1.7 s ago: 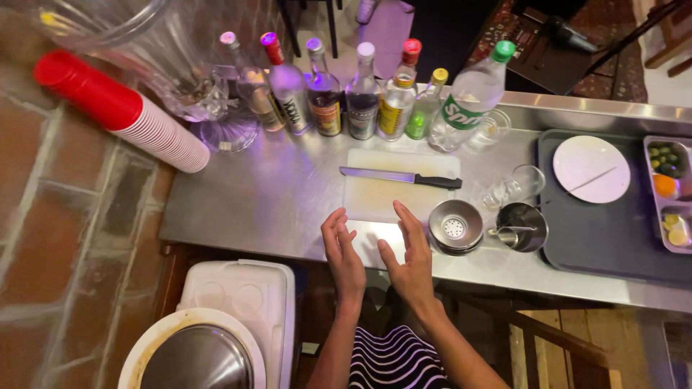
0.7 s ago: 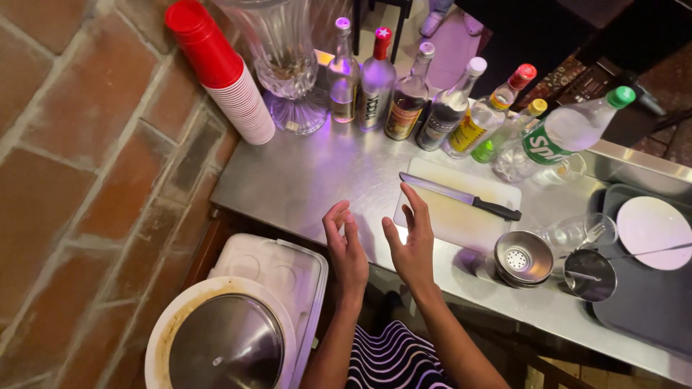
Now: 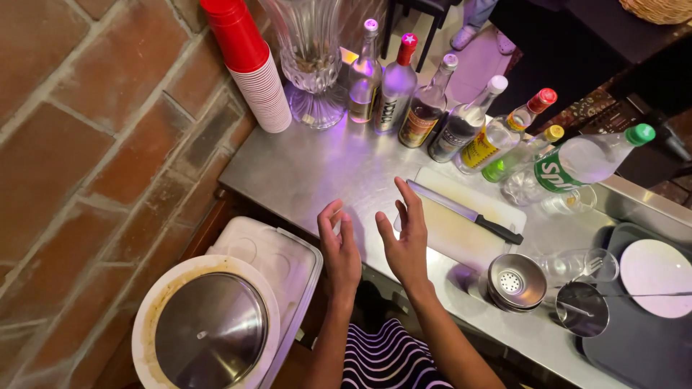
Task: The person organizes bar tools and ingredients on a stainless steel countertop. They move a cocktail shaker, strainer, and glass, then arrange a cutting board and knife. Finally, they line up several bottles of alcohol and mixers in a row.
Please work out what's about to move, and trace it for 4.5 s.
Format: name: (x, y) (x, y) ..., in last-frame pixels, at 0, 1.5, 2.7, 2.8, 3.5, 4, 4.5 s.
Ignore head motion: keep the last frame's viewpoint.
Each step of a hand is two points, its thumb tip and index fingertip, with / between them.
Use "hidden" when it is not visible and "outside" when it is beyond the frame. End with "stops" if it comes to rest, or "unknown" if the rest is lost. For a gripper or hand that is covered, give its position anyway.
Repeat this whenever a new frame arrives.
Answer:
left hand: (345, 217)/(339, 203) (263, 303)/(250, 287) outside outside outside outside outside
right hand: (378, 214)/(398, 181) (299, 282)/(298, 239) outside outside outside outside unknown

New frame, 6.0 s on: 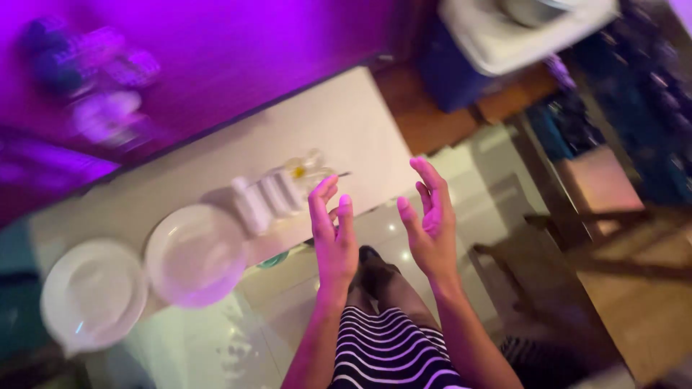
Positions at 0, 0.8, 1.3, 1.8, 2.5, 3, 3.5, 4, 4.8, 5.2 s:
left hand: (344, 199)/(332, 179) (591, 288)/(593, 260) (679, 335)/(688, 310) outside outside outside outside outside outside outside
right hand: (399, 200)/(418, 161) (647, 342)/outside outside outside outside outside outside outside outside outside

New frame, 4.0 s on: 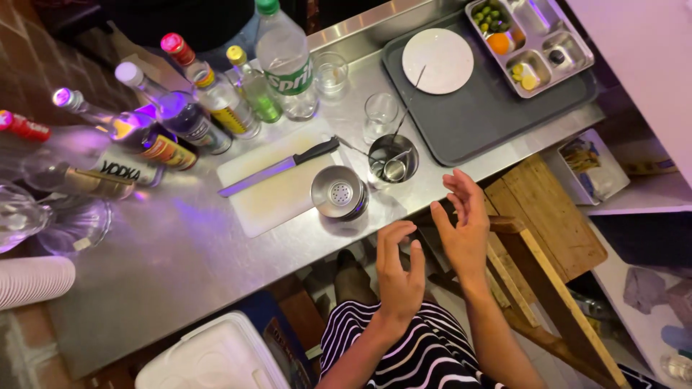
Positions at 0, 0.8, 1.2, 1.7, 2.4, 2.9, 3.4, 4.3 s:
steel shaker tin holding bar spoons and jigger: (391, 161) (386, 167) (399, 165) (431, 155) (487, 121) (500, 108) (497, 98) (497, 98)
left hand: (416, 242)/(413, 227) (427, 192)/(376, 179) (437, 188)/(394, 169) (464, 168)/(433, 147) (514, 132)/(494, 103) (519, 120)/(506, 87) (471, 142)/(458, 123) (370, 230)/(363, 220)
right hand: (434, 205)/(455, 172) (403, 188)/(412, 126) (414, 182)/(421, 127) (453, 167)/(468, 114) (511, 126)/(544, 78) (521, 111)/(560, 59) (490, 143)/(517, 88) (376, 220)/(374, 167)

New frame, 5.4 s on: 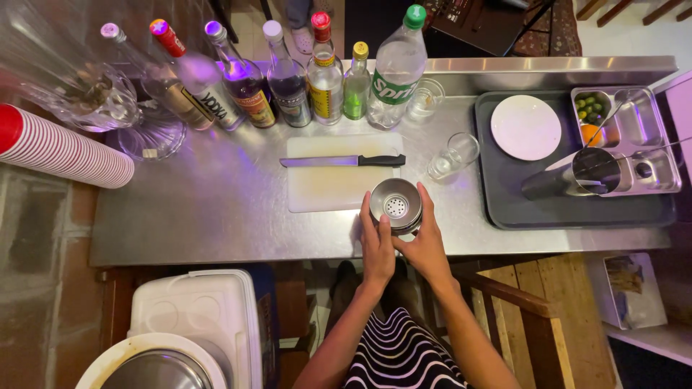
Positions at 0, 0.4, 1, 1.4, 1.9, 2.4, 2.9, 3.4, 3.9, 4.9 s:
steel cocktail shaker with strainer top: (396, 207) (409, 206) (483, 192) (530, 179) (540, 169) (540, 162) (541, 158) (537, 159) (541, 165) (541, 165)
left hand: (383, 218)/(368, 194) (402, 214)/(381, 191) (494, 201)/(465, 173) (552, 185)/(511, 159) (559, 172)/(526, 147) (560, 165)/(526, 142) (563, 162)/(526, 139) (556, 163)/(523, 143) (511, 186)/(507, 171) (462, 168)/(451, 135)
right hand: (385, 237)/(421, 184) (402, 233)/(435, 181) (480, 217)/(527, 169) (534, 199)/(590, 156) (543, 181)/(607, 150) (549, 181)/(605, 151) (553, 187)/(594, 158) (548, 194)/(589, 164) (527, 199)/(558, 171) (449, 164)/(480, 137)

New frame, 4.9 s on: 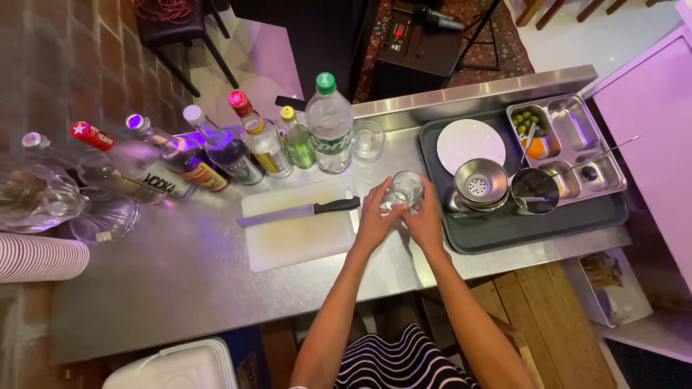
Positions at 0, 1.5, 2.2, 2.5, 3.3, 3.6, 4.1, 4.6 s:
tall clear drinking glass: (402, 191) (554, 251) (559, 223) (557, 221) (554, 209) stops
left hand: (406, 208)/(390, 177) (577, 274)/(562, 235) (604, 243)/(573, 208) (598, 239)/(574, 203) (586, 268)/(583, 250) (479, 259)/(475, 243) (338, 261)/(333, 246) (313, 240)/(307, 225)
right hand: (394, 205)/(417, 174) (565, 268)/(594, 235) (588, 233)/(624, 207) (585, 229)/(622, 203) (593, 272)/(646, 238) (499, 275)/(521, 237) (364, 274)/(371, 238) (327, 243)/(324, 215)

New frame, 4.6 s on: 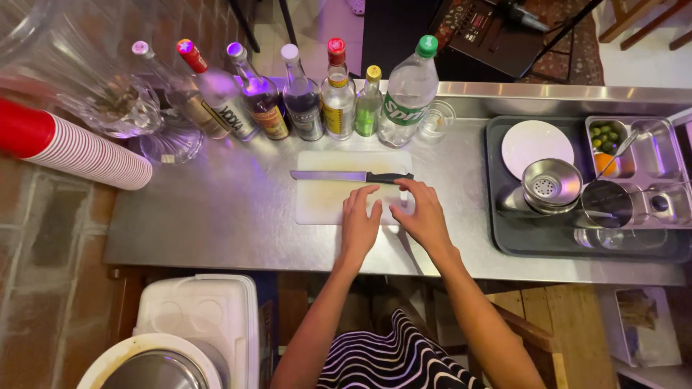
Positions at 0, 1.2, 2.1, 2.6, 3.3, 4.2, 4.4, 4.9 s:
white cutting board: (354, 187) (356, 184) (382, 197) (434, 206) (444, 205) (448, 207) (449, 206) (437, 211)
knife with black handle: (353, 176) (354, 181) (384, 191) (432, 204) (448, 206) (458, 205) (461, 205) (449, 209)
left hand: (380, 204)/(377, 187) (333, 200)/(299, 177) (350, 217)/(320, 195) (401, 233)/(372, 201) (426, 235)/(402, 204) (449, 238)/(443, 218) (435, 237)/(428, 219) (384, 225)/(379, 208)
right hand: (393, 209)/(397, 181) (384, 197)/(390, 174) (412, 214)/(415, 199) (460, 234)/(470, 218) (474, 233)/(486, 222) (474, 239)/(485, 222) (457, 235)/(468, 217) (394, 229)/(400, 214)

